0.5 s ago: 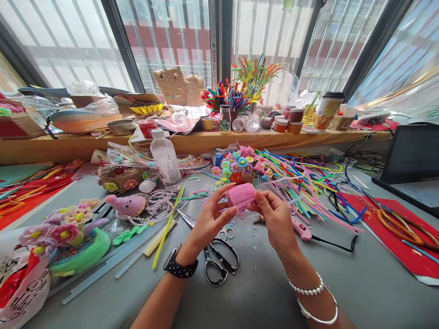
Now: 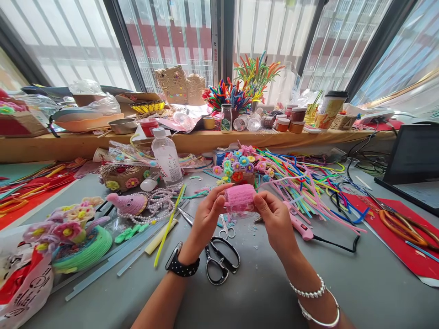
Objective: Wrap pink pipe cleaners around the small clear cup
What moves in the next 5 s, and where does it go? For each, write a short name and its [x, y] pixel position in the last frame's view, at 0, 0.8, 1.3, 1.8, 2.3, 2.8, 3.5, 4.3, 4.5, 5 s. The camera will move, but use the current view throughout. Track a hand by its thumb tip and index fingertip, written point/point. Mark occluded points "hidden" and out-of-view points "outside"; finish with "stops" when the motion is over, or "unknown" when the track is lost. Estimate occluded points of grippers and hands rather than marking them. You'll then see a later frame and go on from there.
left hand: [223, 195]/[233, 186] [239, 206]/[233, 185] [236, 207]/[232, 185] [237, 209]/[233, 186] [239, 216]/[236, 188] [240, 218]/[239, 191] [239, 216]/[237, 190] [235, 206]/[231, 185] [235, 205]/[230, 185] [244, 211]/[225, 181]

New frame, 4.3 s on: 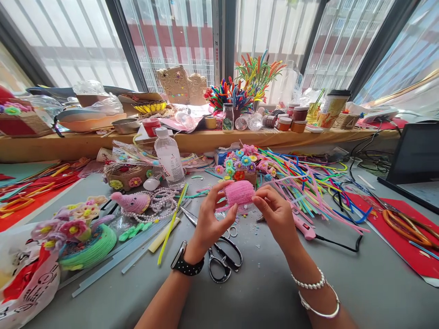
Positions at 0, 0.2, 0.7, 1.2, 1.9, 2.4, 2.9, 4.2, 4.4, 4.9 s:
clear cup wrapped in pink pipe cleaners: [239, 195] [239, 194] [238, 196] [239, 203] [241, 198] [241, 198] [242, 195] [235, 200] stops
left hand: [237, 205]/[233, 184] [238, 204]/[233, 184] [246, 210]/[227, 180] [230, 205]/[244, 189] [239, 205]/[237, 185] [242, 206]/[237, 183] [239, 200]/[237, 183] [236, 195]/[238, 186] [238, 197]/[238, 186] [239, 200]/[234, 186]
right hand: [252, 197]/[251, 203] [251, 197]/[252, 206] [255, 193]/[252, 201] [253, 217]/[251, 185] [244, 211]/[249, 185] [243, 211]/[249, 185] [242, 206]/[251, 185] [232, 213]/[242, 185] [230, 215]/[242, 186] [230, 217]/[241, 185]

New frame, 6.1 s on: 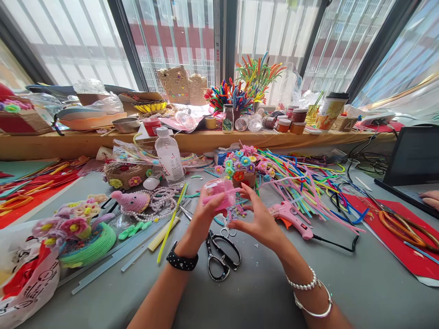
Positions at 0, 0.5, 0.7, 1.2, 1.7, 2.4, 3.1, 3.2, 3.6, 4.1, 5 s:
clear cup wrapped in pink pipe cleaners: [219, 196] [202, 186] [201, 187] [198, 186] [201, 190] [209, 189] [212, 191] [212, 191] [213, 191] [209, 190] [222, 194]
large black-handled scissors: [215, 247] [207, 245] [219, 246] [254, 205] [242, 221] [239, 217] [241, 217] [241, 217] [242, 219] [247, 214] [230, 248]
short pink pipe cleaner offcut: hidden hidden hidden hidden hidden [227, 183] [234, 185] [234, 186] [233, 186] [326, 256] [326, 256]
left hand: [225, 194]/[222, 180] [205, 186]/[201, 177] [203, 185]/[198, 176] [199, 185]/[194, 177] [206, 185]/[203, 177] [219, 190]/[212, 180] [224, 192]/[215, 185] [224, 192]/[215, 184] [226, 192]/[216, 185] [213, 188]/[212, 179] [237, 208]/[218, 178]
right hand: [227, 221]/[237, 189] [218, 262]/[216, 250] [223, 257]/[228, 253] [252, 225]/[253, 223] [246, 251]/[246, 236] [240, 247]/[246, 235] [240, 247]/[247, 235] [241, 248]/[247, 237] [243, 246]/[253, 244] [243, 233]/[249, 238] [246, 191]/[240, 184]

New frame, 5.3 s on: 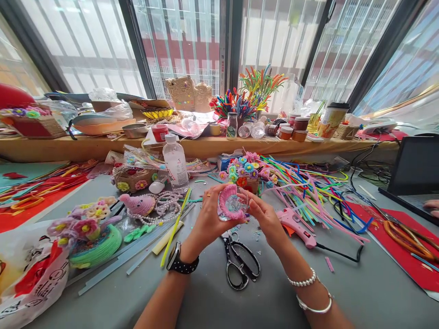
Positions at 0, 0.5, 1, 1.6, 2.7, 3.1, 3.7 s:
clear cup wrapped in pink pipe cleaners: [233, 203] [234, 208] [234, 210] [234, 217] [231, 214] [196, 194] [201, 196]
pale pink pipe cleaner: hidden hidden hidden hidden [258, 201] [290, 186] [307, 185]
left hand: [244, 220]/[230, 188] [249, 225]/[234, 187] [251, 227]/[237, 190] [246, 218]/[241, 199] [239, 204]/[239, 203] [174, 181]/[204, 179] [180, 181]/[209, 181]
right hand: [247, 201]/[237, 190] [248, 202]/[237, 195] [245, 216]/[243, 216] [248, 216]/[244, 215] [262, 198]/[258, 201] [305, 192]/[302, 189] [321, 193]/[321, 196]

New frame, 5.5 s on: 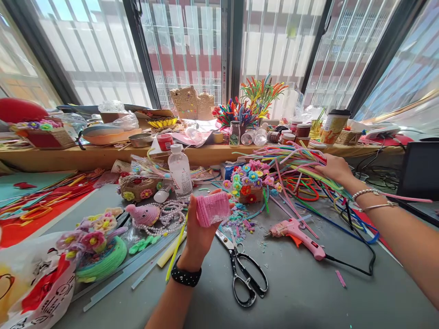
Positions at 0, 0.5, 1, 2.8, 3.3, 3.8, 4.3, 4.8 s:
clear cup wrapped in pink pipe cleaners: [213, 208] [213, 208] [213, 208] [234, 299] [234, 299] [235, 298] [236, 295] [239, 284]
bunch of multicolored pipe cleaners: [309, 164] [311, 157] [312, 160] hidden hidden [320, 183] [321, 187] [322, 194]
left hand: [194, 192]/[219, 191] [195, 192]/[219, 192] [195, 194]/[220, 192] outside/[266, 295] outside/[265, 294] outside/[265, 292] [247, 326]/[263, 285] [257, 308]/[260, 269]
right hand: [312, 167]/[315, 163] [316, 160]/[321, 160] [321, 163]/[325, 163] unknown

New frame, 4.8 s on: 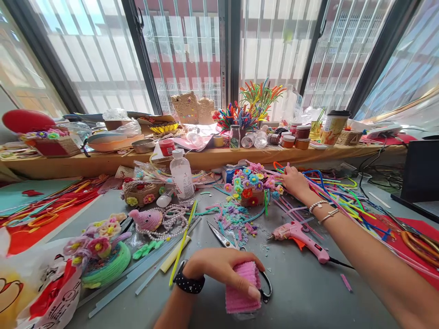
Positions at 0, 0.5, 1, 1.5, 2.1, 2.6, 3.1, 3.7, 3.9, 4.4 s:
clear cup wrapped in pink pipe cleaners: [242, 289] [244, 285] [244, 278] [243, 243] [238, 233] [226, 226] [212, 221] [174, 221] [165, 222] [151, 224]
long pink pipe cleaner: hidden [296, 164] [281, 168] [291, 165] [268, 184] [257, 186] [252, 169] [232, 177] [228, 178] [218, 179]
bent pink pipe cleaner: hidden hidden [314, 211] [316, 223] [300, 224] [300, 224] [300, 224] [299, 224] [298, 223] [341, 220]
left hand: [260, 313]/[263, 273] [261, 305]/[263, 270] [260, 286]/[263, 261] [253, 234]/[255, 227] [235, 224]/[250, 203] [207, 214]/[236, 193] [186, 212]/[219, 188] [155, 204]/[179, 179] [158, 203]/[175, 180] [151, 205]/[158, 185]
right hand: [281, 179]/[280, 180] [288, 144]/[287, 149] [298, 108]/[296, 108] [289, 118]/[291, 119] [256, 197]/[255, 200] [276, 178]/[272, 180] [295, 169]/[292, 172] [313, 227]/[311, 227] [313, 218]/[311, 222] [323, 189]/[318, 186]

